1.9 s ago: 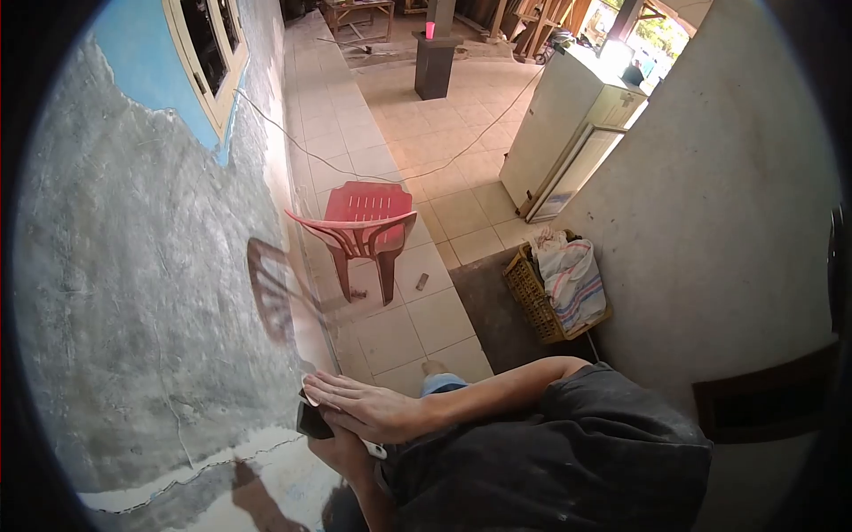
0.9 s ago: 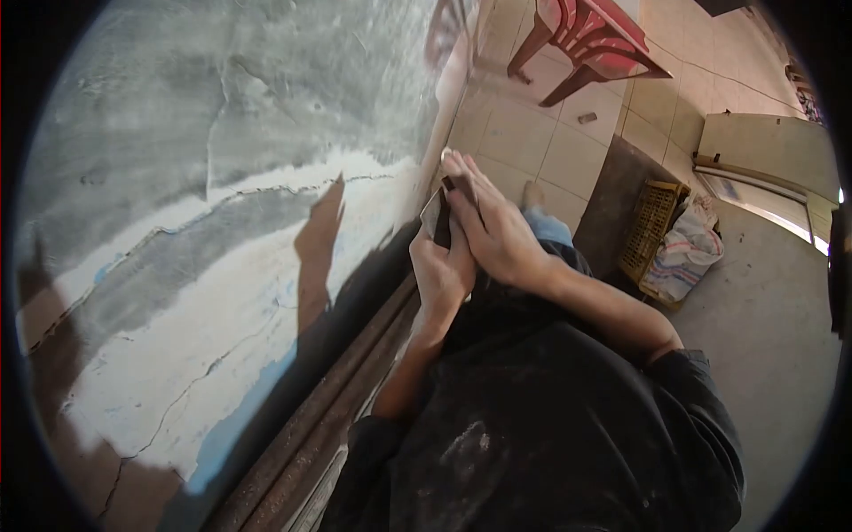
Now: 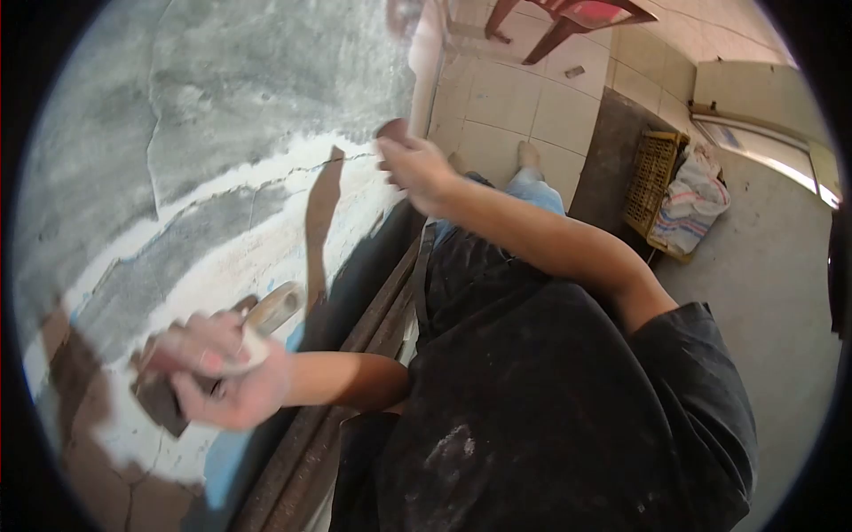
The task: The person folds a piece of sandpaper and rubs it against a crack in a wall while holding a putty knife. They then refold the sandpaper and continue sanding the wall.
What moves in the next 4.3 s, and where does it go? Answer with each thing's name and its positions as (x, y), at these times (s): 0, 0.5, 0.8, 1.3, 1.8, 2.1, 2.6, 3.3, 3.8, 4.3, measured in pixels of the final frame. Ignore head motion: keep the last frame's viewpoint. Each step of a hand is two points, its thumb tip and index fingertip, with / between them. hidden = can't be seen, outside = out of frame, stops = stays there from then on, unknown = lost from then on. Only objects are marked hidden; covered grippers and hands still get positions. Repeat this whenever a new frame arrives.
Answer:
brown sandpaper piece: (393, 133) (322, 157) (328, 143) (330, 152) (329, 149) (330, 156) (335, 147) (327, 154) (320, 158) (331, 150)
putty knife: (213, 362) (186, 384) (185, 382) (191, 356) (191, 355) (195, 348) (194, 341) (179, 356) (191, 348) (190, 340)
brown sandpaper piece: (213, 354) (191, 400) (189, 396) (192, 386) (193, 386) (194, 384) (197, 379) (183, 395) (197, 387) (194, 382)
left hand: (178, 383)/(172, 355) (156, 442)/(130, 428) (161, 438)/(128, 430) (154, 444)/(153, 418) (153, 444)/(147, 429) (154, 445)/(154, 424) (154, 438)/(149, 422) (162, 438)/(140, 417) (168, 434)/(163, 415) (170, 436)/(161, 416)
right hand: (377, 140)/(378, 153) (319, 177)/(326, 142) (331, 173)/(338, 140) (334, 174)/(337, 142) (335, 176)/(333, 147) (333, 182)/(339, 143) (339, 167)/(344, 135) (331, 172)/(339, 138) (321, 184)/(327, 148) (335, 170)/(330, 155)

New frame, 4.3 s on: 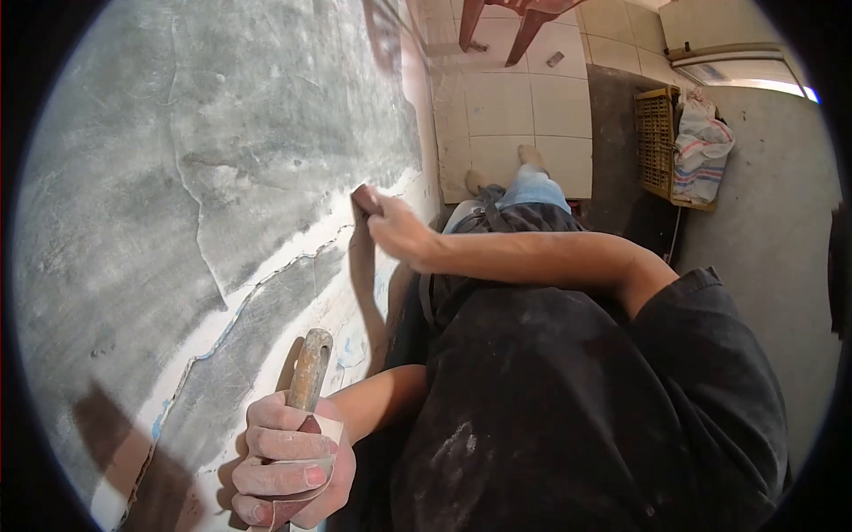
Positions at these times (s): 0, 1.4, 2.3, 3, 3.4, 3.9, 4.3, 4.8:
brown sandpaper piece: (366, 201) (471, 124) (536, 96) (537, 114) (553, 90) (522, 102) (472, 171) (357, 212)
putty knife: (297, 420) (451, 161) (526, 159) (513, 171) (489, 174) (577, 161) (363, 346) (316, 444)
brown sandpaper piece: (311, 459) hidden hidden (522, 135) (529, 141) (445, 228) (381, 298) (291, 441)
left hand: (296, 517)/(284, 502) (463, 153)/(457, 132) (543, 147)/(532, 134) (533, 142)/(539, 129) (515, 145)/(514, 135) (567, 173)/(564, 126) (361, 311)/(355, 291) (310, 452)/(259, 437)
right hand: (376, 219)/(365, 206) (475, 112)/(450, 130) (548, 131)/(512, 69) (555, 154)/(517, 91) (570, 40)/(515, 55) (545, 82)/(511, 103) (454, 153)/(450, 164) (366, 233)/(356, 215)

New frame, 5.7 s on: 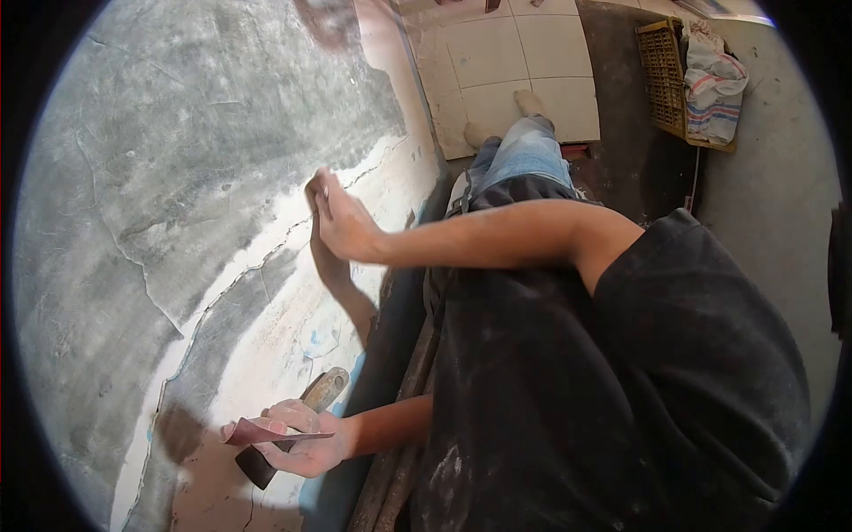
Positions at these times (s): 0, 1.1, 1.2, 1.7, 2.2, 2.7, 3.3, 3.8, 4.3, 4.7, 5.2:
brown sandpaper piece: (318, 188) (335, 179) (330, 196) (322, 197) (314, 205) (319, 185) (311, 197) (312, 201) (322, 177) (309, 205) (316, 207)
brown sandpaper piece: (262, 432) (272, 437) (272, 437) (271, 438) (269, 434) (266, 430) (272, 436) stops
left hand: (269, 442)/(231, 422) (273, 447)/(237, 429) (276, 446)/(242, 431) (272, 444)/(242, 431) (270, 443)/(237, 430) (272, 444)/(230, 418) (272, 445)/(243, 427) (264, 454)/(239, 437) (280, 450)/(237, 438) (276, 451)/(252, 434) (269, 446)/(243, 431)
right hand: (319, 202)/(323, 179) (336, 190)/(339, 173) (332, 201)/(334, 178) (325, 206)/(327, 181) (318, 224)/(314, 193) (324, 199)/(319, 179) (320, 216)/(318, 187) (326, 228)/(320, 185) (332, 209)/(325, 182) (323, 231)/(318, 192) (322, 227)/(315, 187)

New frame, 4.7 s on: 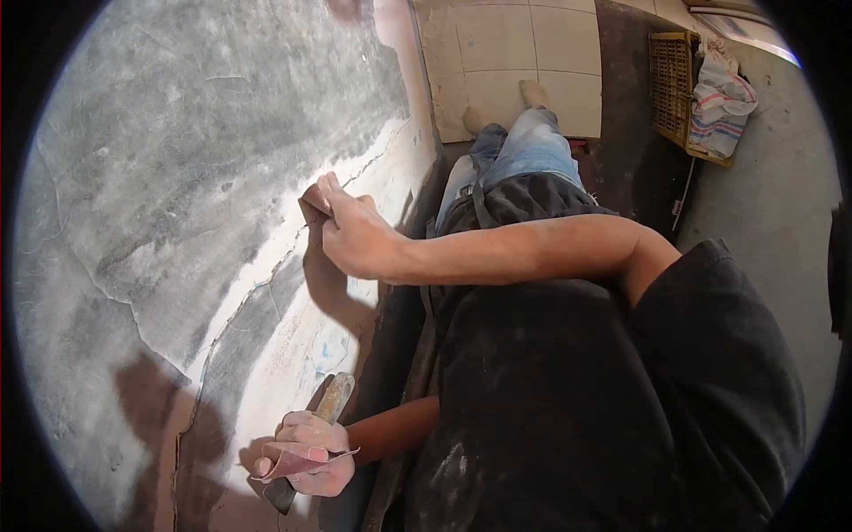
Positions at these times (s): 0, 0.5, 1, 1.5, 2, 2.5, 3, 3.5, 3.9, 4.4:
brown sandpaper piece: (317, 199) (324, 202) (323, 199) (332, 189) (340, 197) (335, 189) (332, 175) (336, 171) (331, 173) (337, 169)
putty knife: (305, 447) (304, 445) (307, 445) (305, 444) (309, 437) (308, 440) (315, 427) (315, 427) (299, 446) (302, 434)
left hand: (296, 473)/(268, 458) (286, 467)/(256, 454) (295, 475)/(261, 462) (293, 467)/(261, 455) (292, 477)/(254, 452) (282, 472)/(246, 448) (303, 475)/(275, 446) (271, 418)/(279, 427) (271, 457)/(254, 449) (287, 458)/(264, 427)
right hand: (333, 231)/(327, 185) (331, 226)/(324, 178) (337, 221)/(337, 175) (342, 206)/(344, 164) (344, 207)/(336, 186) (332, 200)/(344, 172) (329, 181)/(339, 175) (326, 169)/(344, 171) (325, 175)/(343, 174) (329, 169)/(347, 163)

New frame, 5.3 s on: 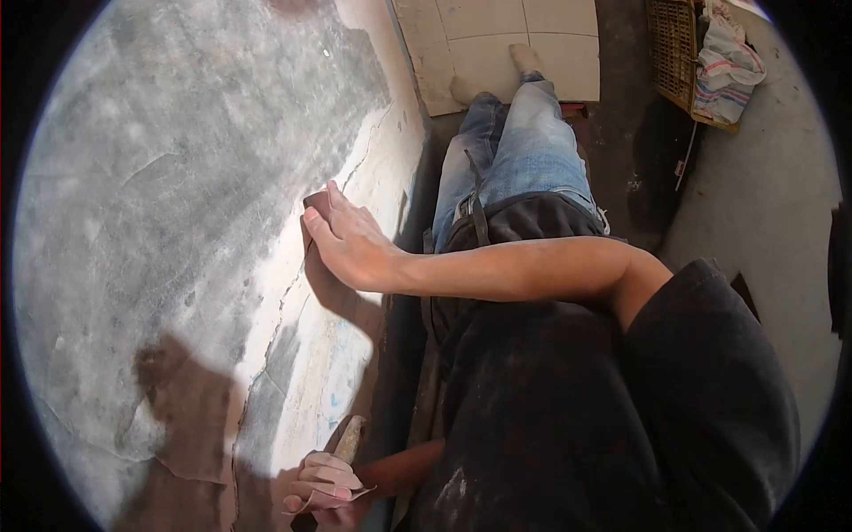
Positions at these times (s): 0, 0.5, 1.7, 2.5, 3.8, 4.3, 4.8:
brown sandpaper piece: (318, 205) (386, 242) (620, 103) (478, 142) (353, 170) (367, 148) (361, 156)
putty knife: (332, 473) hidden (619, 218) (366, 365) (345, 417) (354, 382) (349, 367)
brown sandpaper piece: (324, 496) (364, 274) hidden (382, 345) (365, 394) (356, 368) (355, 352)
left hand: (311, 509)/(293, 482) (357, 294)/(342, 265) (635, 223)/(605, 162) (360, 360)/(350, 336) (384, 403)/(344, 392) (377, 388)/(347, 368) (372, 357)/(351, 354)
right hand: (311, 220)/(333, 194) (379, 265)/(348, 218) (656, 131)/(578, 64) (459, 112)/(450, 119) (352, 170)/(360, 150) (363, 158)/(367, 140) (360, 161)/(360, 155)

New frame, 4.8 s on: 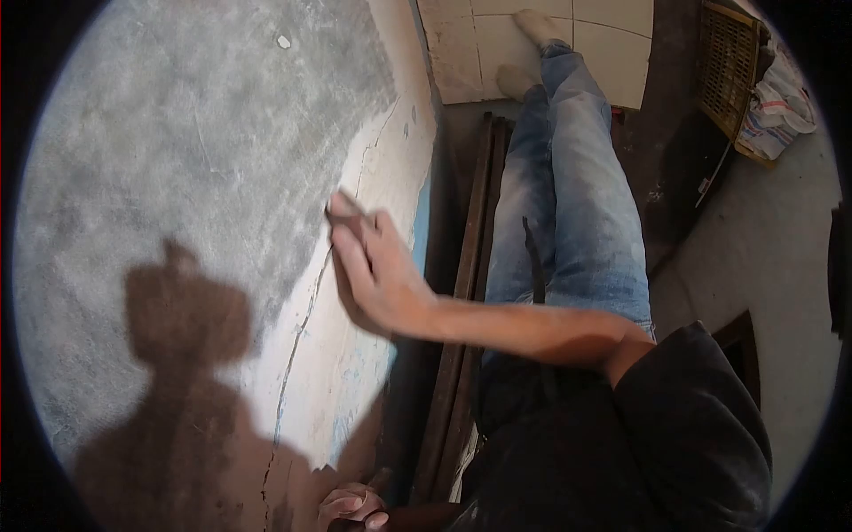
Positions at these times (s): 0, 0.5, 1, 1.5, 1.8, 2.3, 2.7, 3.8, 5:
brown sandpaper piece: (346, 219) (345, 227) (348, 221) (363, 173) (363, 163) (362, 172) (367, 150) (389, 151) outside
putty knife: (351, 521) (352, 513) (345, 513) (343, 514) (345, 512) (345, 507) (342, 509) (344, 509) outside
brown sandpaper piece: (355, 503) (355, 496) (354, 493) (354, 492) (355, 490) (353, 489) (352, 488) (354, 485) hidden
left hand: (376, 517)/(351, 497) (366, 511)/(347, 487) (365, 508)/(341, 483) (365, 513)/(340, 489) (379, 509)/(351, 489) (366, 502)/(368, 499) (378, 503)/(361, 487) (373, 494)/(344, 474) outside
right hand: (343, 237)/(345, 212) (345, 238)/(340, 207) (341, 236)/(344, 223) (357, 187)/(357, 170) (354, 169)/(362, 177) (359, 183)/(361, 184) (358, 167)/(360, 167) (381, 132)/(376, 157) outside

